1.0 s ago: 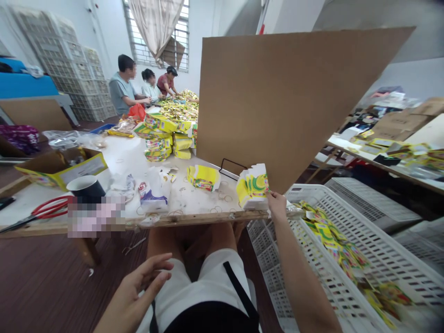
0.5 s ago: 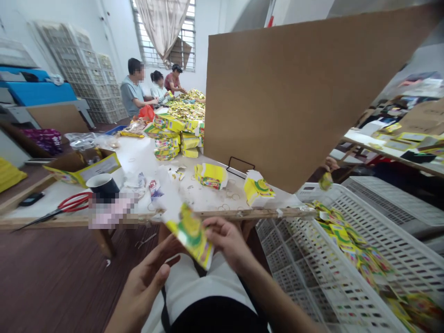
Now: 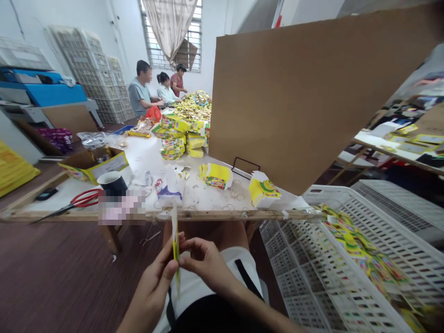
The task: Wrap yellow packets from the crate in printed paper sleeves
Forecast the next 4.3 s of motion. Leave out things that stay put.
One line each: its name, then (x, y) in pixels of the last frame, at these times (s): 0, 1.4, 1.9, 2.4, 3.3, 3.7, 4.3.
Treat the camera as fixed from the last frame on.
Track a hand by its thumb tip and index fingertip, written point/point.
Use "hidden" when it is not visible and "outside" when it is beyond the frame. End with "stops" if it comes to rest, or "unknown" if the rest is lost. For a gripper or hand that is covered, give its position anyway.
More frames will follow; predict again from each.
yellow printed paper sleeve: (176, 252) (178, 262) (186, 261) (193, 276) (208, 251) hidden hidden
left hand: (175, 259)/(179, 235) (178, 252)/(185, 244) (178, 256)/(175, 233) (187, 265)/(180, 236) (186, 241)/(190, 229) unknown
right hand: (176, 262)/(177, 250) (186, 249)/(184, 238) (195, 247)/(193, 230) (201, 241)/(194, 238) (224, 235)/(217, 228) unknown

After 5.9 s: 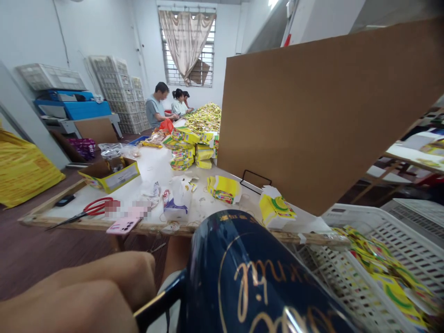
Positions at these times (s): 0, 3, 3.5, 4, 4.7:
dark blue mug: hidden hidden hidden (232, 228) (204, 198)

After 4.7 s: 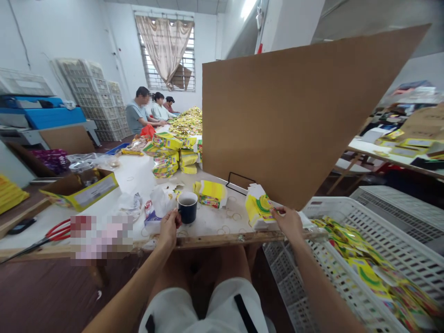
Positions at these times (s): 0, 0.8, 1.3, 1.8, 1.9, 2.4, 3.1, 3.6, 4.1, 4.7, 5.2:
yellow printed paper sleeve: (262, 204) (276, 197) (175, 277) (124, 311) (120, 316) hidden outside outside hidden hidden hidden
yellow printed paper sleeve: hidden hidden hidden hidden hidden hidden hidden (256, 205) (256, 205) (156, 280) (134, 279)
left hand: (177, 206)/(178, 218) (184, 219)/(176, 214) (180, 254)/(191, 243) (162, 272)/(173, 266) (164, 272)/(170, 267) (172, 299)/(172, 276) (175, 296)/(180, 266) (176, 293)/(178, 265) (177, 283)/(181, 265) (155, 277)/(167, 257) (128, 266)/(153, 254)
right hand: (272, 210)/(275, 211) (287, 204)/(286, 206) (197, 269)/(197, 264) (173, 290)/(175, 291) (173, 288)/(178, 297) (184, 276)/(180, 276) (180, 281)/(179, 266) (186, 270)/(181, 261) (270, 205)/(276, 206) (171, 281)/(173, 273) (187, 216)/(194, 204)

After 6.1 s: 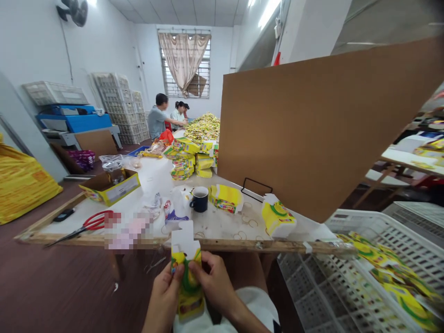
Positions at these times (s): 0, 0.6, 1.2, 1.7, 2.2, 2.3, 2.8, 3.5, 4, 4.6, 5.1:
yellow printed paper sleeve: (187, 274) (207, 303) (201, 295) (202, 306) hidden hidden hidden hidden hidden hidden hidden
yellow printed paper sleeve: hidden hidden hidden (278, 211) (278, 211) (278, 211) (282, 209) (190, 271) (194, 268) (195, 273) (203, 270)
left hand: (186, 264)/(189, 260) (202, 299)/(196, 271) (200, 286)/(201, 257) (202, 285)/(203, 264) (207, 281)/(207, 266) (205, 280)/(205, 265) (203, 276)/(203, 264) (183, 269)/(191, 253) (188, 263)/(193, 257) (192, 268)/(199, 267) (196, 277)/(187, 245)
right hand: (186, 266)/(183, 267) (214, 273)/(213, 268) (205, 280)/(201, 256) (205, 269)/(198, 264) (307, 217)/(313, 217) (294, 215)/(301, 218) (290, 214)/(297, 217) (196, 278)/(196, 278) (203, 271)/(205, 244) (203, 266)/(207, 246) (212, 263)/(214, 239)

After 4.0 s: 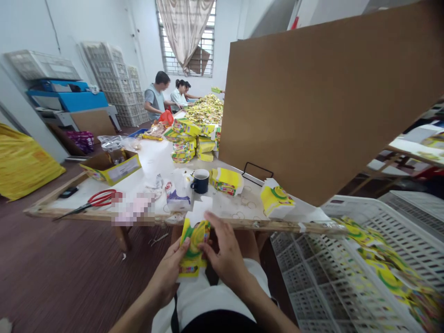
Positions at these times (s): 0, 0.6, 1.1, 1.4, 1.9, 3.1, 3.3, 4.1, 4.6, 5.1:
yellow printed paper sleeve: (195, 240) (196, 244) (204, 242) (209, 262) (207, 258) hidden hidden hidden hidden hidden
yellow printed paper sleeve: hidden hidden hidden hidden (279, 194) (279, 194) (281, 189) (180, 243) (179, 262) (179, 260)
left hand: (189, 235)/(194, 231) (193, 240)/(200, 239) (196, 247)/(188, 220) (205, 266)/(200, 243) (204, 257)/(201, 231) (203, 252)/(205, 242) (199, 250)/(201, 240) (181, 240)/(190, 227) (180, 238)/(196, 272) (184, 234)/(195, 258)
right hand: (204, 242)/(205, 220) (203, 238)/(207, 221) (212, 236)/(214, 215) (212, 236)/(213, 245) (212, 240)/(207, 227) (297, 195)/(303, 199) (281, 198)/(288, 198) (194, 249)/(193, 249) (196, 250)/(194, 239) (193, 255)/(188, 249)

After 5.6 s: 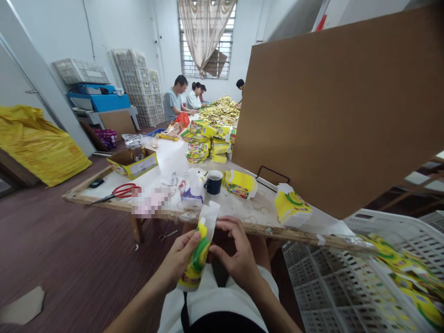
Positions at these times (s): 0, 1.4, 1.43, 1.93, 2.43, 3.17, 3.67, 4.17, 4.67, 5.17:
yellow printed paper sleeve: (198, 250) (214, 254) (214, 254) (218, 257) hidden hidden hidden hidden hidden hidden
yellow printed paper sleeve: hidden hidden hidden (295, 198) (295, 198) (248, 220) (203, 242) (200, 245) (205, 237) (209, 236)
left hand: (203, 234)/(208, 247) (213, 253)/(210, 228) (213, 253)/(210, 228) (216, 255)/(214, 230) (214, 251)/(214, 233) (206, 245)/(212, 228) (195, 238)/(203, 231) (197, 235)/(212, 242) (202, 235)/(208, 229) (205, 241)/(197, 215)
right hand: (211, 247)/(215, 225) (219, 238)/(215, 227) (217, 239)/(214, 225) (213, 236)/(212, 230) (348, 207)/(356, 206) unknown

